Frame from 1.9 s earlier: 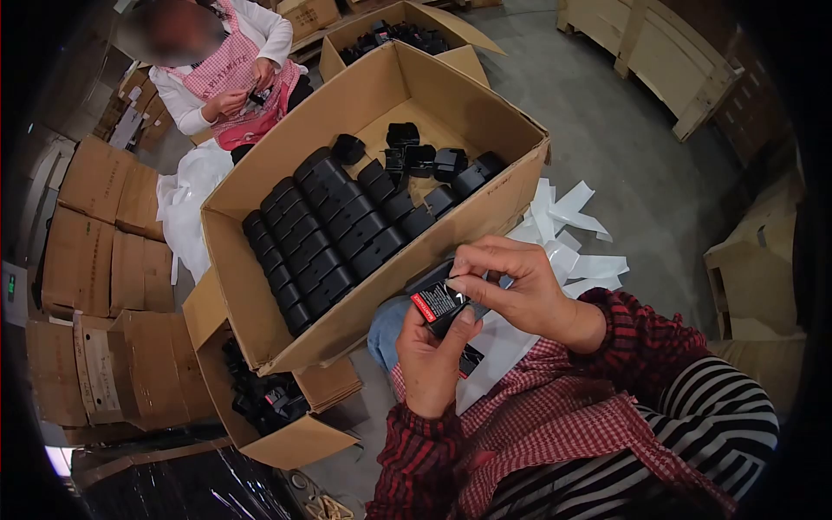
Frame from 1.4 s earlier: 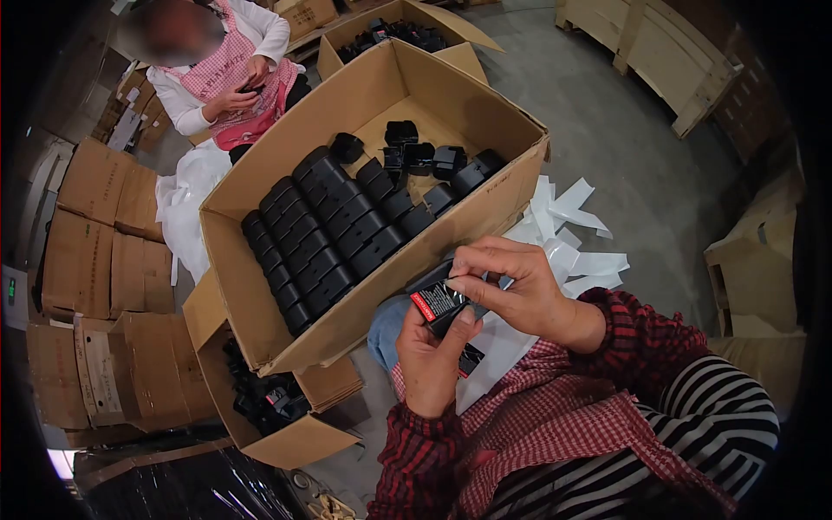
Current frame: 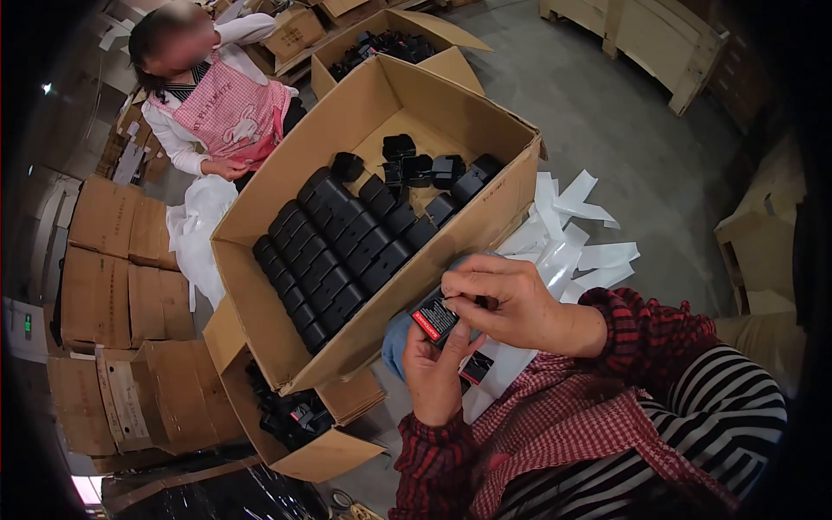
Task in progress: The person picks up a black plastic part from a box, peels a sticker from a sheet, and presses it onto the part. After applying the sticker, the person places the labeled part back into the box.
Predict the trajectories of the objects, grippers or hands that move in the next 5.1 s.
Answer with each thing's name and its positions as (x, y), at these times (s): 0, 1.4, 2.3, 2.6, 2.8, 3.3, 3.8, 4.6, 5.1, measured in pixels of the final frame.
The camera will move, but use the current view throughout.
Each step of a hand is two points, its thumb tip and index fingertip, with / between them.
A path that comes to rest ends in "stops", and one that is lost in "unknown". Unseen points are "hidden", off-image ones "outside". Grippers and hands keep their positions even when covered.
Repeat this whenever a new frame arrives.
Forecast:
black plastic part: (446, 316) (442, 314) (361, 418) hidden hidden hidden hidden hidden hidden
white sticker sheet: (491, 367) (491, 367) (486, 372) (479, 376) (478, 377) (483, 321) (499, 321) (523, 294) (515, 298)
left hand: (460, 324)/(451, 306) (425, 319)/(436, 305) (330, 423)/(339, 411) (272, 431)/(272, 417) (416, 377)/(396, 355) (470, 326)/(445, 297) (502, 302)/(500, 274) (540, 210)/(540, 190) (525, 205)/(525, 169)
right hand: (459, 303)/(450, 287) (441, 309)/(432, 268) (515, 362)/(490, 335) (508, 358)/(488, 333) (504, 344)/(491, 332) (490, 334)/(478, 312) (523, 304)/(504, 281) (571, 203)/(559, 177) (545, 195)/(534, 163)

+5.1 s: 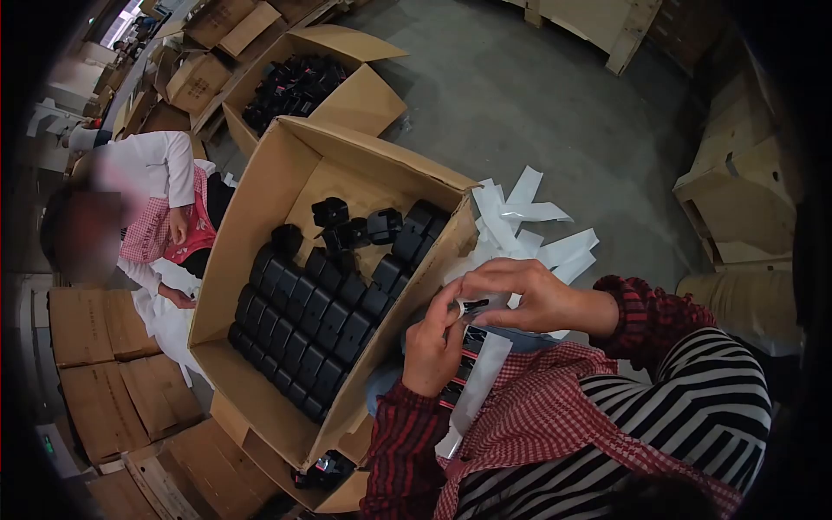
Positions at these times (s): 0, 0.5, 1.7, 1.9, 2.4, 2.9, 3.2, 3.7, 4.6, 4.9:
black plastic part: (383, 226) (383, 226) (383, 226) (384, 226) (358, 203) (426, 311) (446, 360) (410, 395) (388, 391) (389, 389)
white sticker sheet: (473, 372) (475, 377) (467, 394) stops
black and red sticker: (473, 305) (476, 320) (522, 165) (511, 195) (463, 153) (351, 253) (348, 226) (391, 459) (365, 443) (366, 440)
left hand: (464, 318)/(458, 282) (473, 328)/(471, 309) (474, 249)/(465, 235) (377, 230)/(376, 206) (348, 219)/(353, 207) (402, 363)/(379, 325) (470, 393)/(457, 365) (430, 451)/(406, 428) (404, 438)/(381, 417) (404, 435)/(381, 416)
right hand: (481, 317)/(466, 292) (492, 326)/(484, 305) (545, 181)/(545, 145) (530, 219)/(533, 173) (472, 233)/(485, 154) (429, 341)/(376, 226) (407, 344)/(379, 247) (406, 438)/(375, 426) (380, 430)/(375, 422) (379, 426)/(380, 420)

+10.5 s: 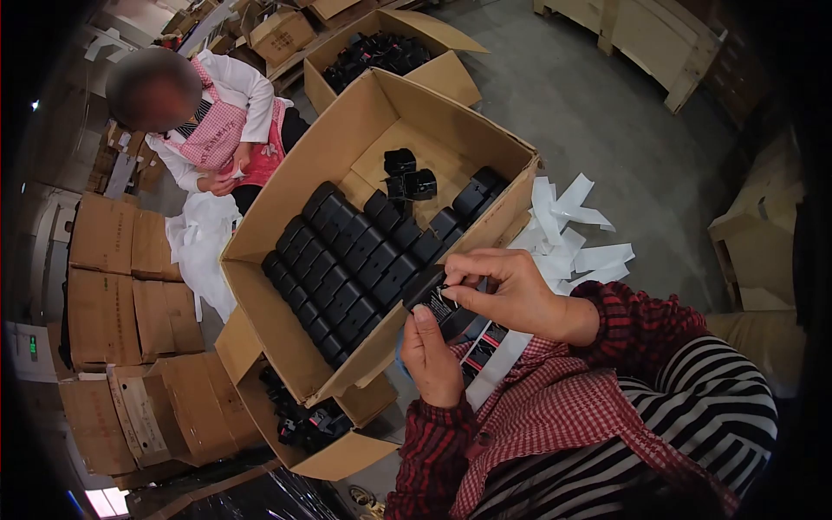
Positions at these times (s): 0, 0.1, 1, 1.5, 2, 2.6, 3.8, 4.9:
black plastic part: (441, 300) (440, 300) (445, 307) (434, 319) (254, 419) hidden hidden hidden
black plastic part: (445, 222) (445, 222) (445, 222) (445, 222) (445, 222) (445, 222) (445, 222) (442, 206)
white sticker sheet: (494, 359) (494, 359) (494, 359) (494, 359) (472, 364) (510, 348) (511, 344) (501, 353)
black and red sticker: (439, 304) (439, 303) (434, 311) (426, 319) (250, 422) hidden hidden hidden
black and red sticker: hidden hidden hidden hidden (507, 308) (530, 308) (525, 277) hidden
left hand: (417, 311)/(441, 301) (420, 309)/(442, 300) (397, 315)/(435, 293) (392, 323)/(429, 306) (249, 431)/(253, 419) (510, 338)/(503, 328) (503, 331)/(496, 315) (442, 214)/(430, 216)
right hand: (454, 291)/(448, 274) (456, 290)/(448, 265) (445, 292)/(437, 263) (437, 290)/(428, 276) (497, 317)/(485, 299) (529, 316)/(517, 299) (534, 277)/(530, 268) (552, 247)/(534, 210)

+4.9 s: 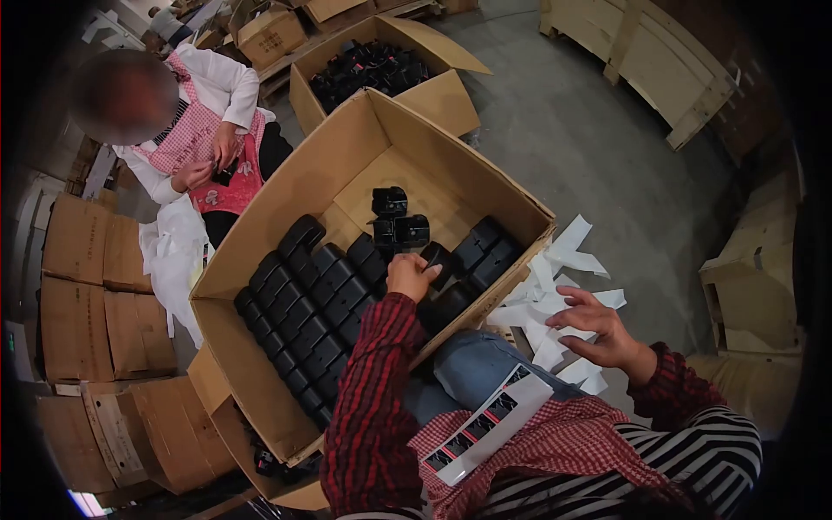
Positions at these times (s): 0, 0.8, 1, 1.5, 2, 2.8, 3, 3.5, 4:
black plastic part: (438, 264) (466, 419) (457, 431) (434, 429) (450, 427) (455, 460) (461, 456) stops
black and red sticker: hidden (454, 307) (411, 346) (431, 458) (446, 435) (447, 474) (453, 463) stops
left hand: (438, 274)/(423, 274) (471, 434)/(426, 391) (473, 445)/(419, 399) (436, 444)/(385, 405) (445, 447)/(397, 407) (462, 468)/(410, 421) (470, 469)/(415, 420) stops
right hand: (565, 342)/(557, 313) (463, 426)/(470, 316) (451, 437)/(438, 361) (455, 454)/(435, 442) (474, 422)/(468, 407) (478, 455)/(464, 436) (478, 448)/(474, 438) stops

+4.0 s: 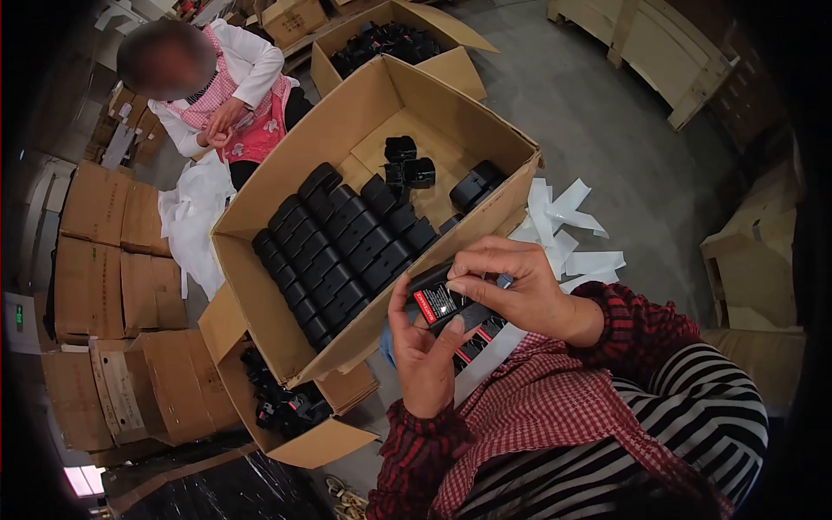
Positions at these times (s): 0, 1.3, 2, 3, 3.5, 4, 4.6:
black plastic part: (449, 298) (438, 301) (385, 344) hidden hidden hidden hidden
white sticker sheet: (486, 351) (486, 351) (486, 351) (492, 338) (497, 335) (499, 350) (497, 325)
black and red sticker: (438, 302) (430, 303) (375, 345) hidden hidden hidden hidden
black and red sticker: (491, 326) (491, 326) (491, 326) (501, 309) (502, 308) (506, 309) (546, 199)
left hand: (457, 318)/(408, 276) (424, 306)/(403, 284) (354, 358)/(345, 341) (493, 334)/(484, 318) (494, 327)/(490, 319) (487, 321)/(488, 320) (450, 263)/(446, 255)
right hand: (461, 285)/(455, 272) (462, 298)/(447, 255) (445, 275)/(435, 265) (514, 325)/(501, 303) (512, 320)/(504, 301) (506, 319)/(495, 298) (545, 250)/(557, 196)

